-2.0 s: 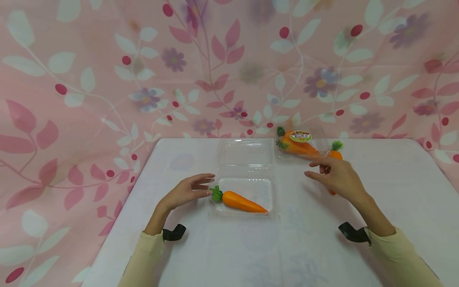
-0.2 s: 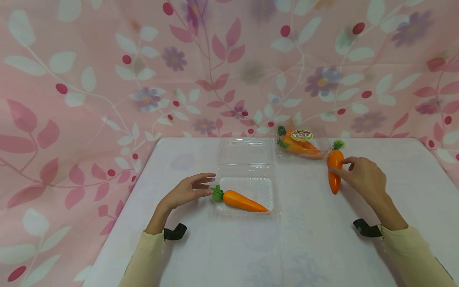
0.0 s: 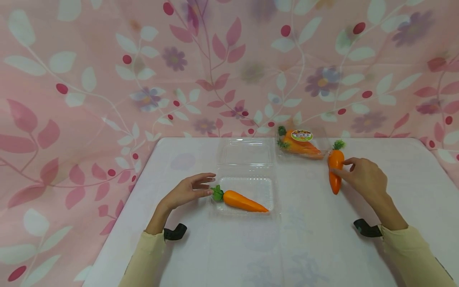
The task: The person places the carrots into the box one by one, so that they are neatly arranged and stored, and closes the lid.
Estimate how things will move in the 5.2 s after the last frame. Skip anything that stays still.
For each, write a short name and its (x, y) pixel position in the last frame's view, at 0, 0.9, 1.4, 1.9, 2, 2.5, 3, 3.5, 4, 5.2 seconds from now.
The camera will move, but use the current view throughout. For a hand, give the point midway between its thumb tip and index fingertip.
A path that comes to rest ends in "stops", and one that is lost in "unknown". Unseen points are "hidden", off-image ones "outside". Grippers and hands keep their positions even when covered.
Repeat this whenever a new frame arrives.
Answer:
orange toy carrot with green leaves: (336, 167) (339, 168) (343, 168) (350, 164) (351, 163) (355, 158) (345, 154) (329, 154) (310, 156) (270, 166)
right hand: (340, 170) (341, 175) (345, 175) (354, 170) (355, 169) (358, 163) (349, 159) (333, 159) (314, 160) (274, 173)

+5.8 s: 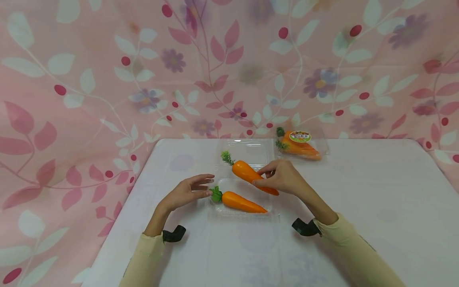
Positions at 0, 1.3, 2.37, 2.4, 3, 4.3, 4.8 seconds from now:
orange toy carrot with green leaves: (250, 175) (241, 190) stops
right hand: (254, 181) (245, 196) (248, 186) (249, 186) (260, 182) (273, 164) (273, 163)

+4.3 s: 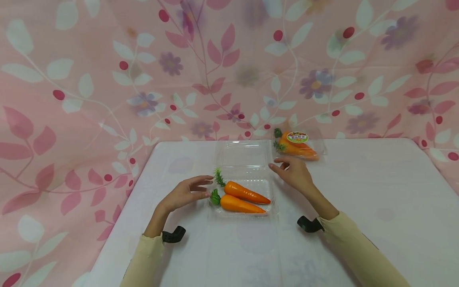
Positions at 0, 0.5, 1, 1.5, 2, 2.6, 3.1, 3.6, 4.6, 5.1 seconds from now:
right hand: (271, 165) (271, 164) (270, 162) (270, 160) (271, 161) (273, 165) (274, 168) (275, 169) (275, 171) (278, 179)

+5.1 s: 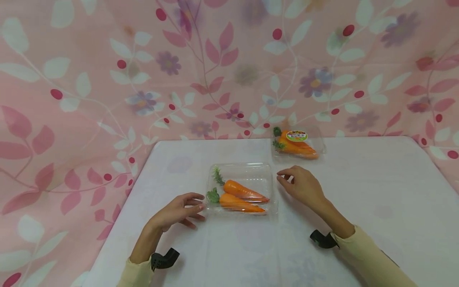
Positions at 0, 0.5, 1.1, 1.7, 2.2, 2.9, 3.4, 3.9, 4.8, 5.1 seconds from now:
orange toy carrot with green leaves: (241, 191) (241, 191) (241, 191) (241, 191) (241, 191) (241, 191) (241, 191) (244, 191) (249, 191) (260, 188)
clear plastic clamshell box: (241, 190) (241, 190) (242, 190) (241, 191) (242, 191) (242, 191) (243, 191) (243, 190) (249, 190) (261, 188)
left hand: (202, 204) (204, 205) (207, 210) (208, 212) (208, 211) (207, 212) (206, 212) (209, 211) (213, 210) (225, 208)
right hand: (277, 179) (279, 194) (277, 208) (274, 213) (273, 213) (273, 215) (274, 215) (274, 213) (279, 212) (293, 210)

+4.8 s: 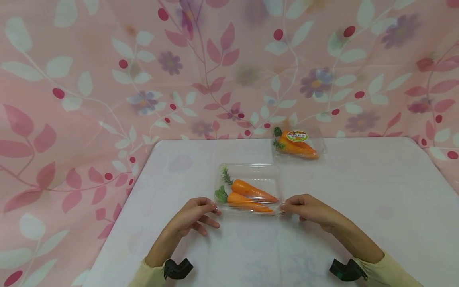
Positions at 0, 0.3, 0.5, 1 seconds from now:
orange toy carrot with green leaves: (250, 191) (261, 188) (268, 187) hidden
clear plastic clamshell box: (250, 190) (262, 188) (270, 186) hidden
left hand: (214, 210) (226, 207) (235, 206) unknown
right hand: (280, 211) (293, 210) (302, 209) unknown

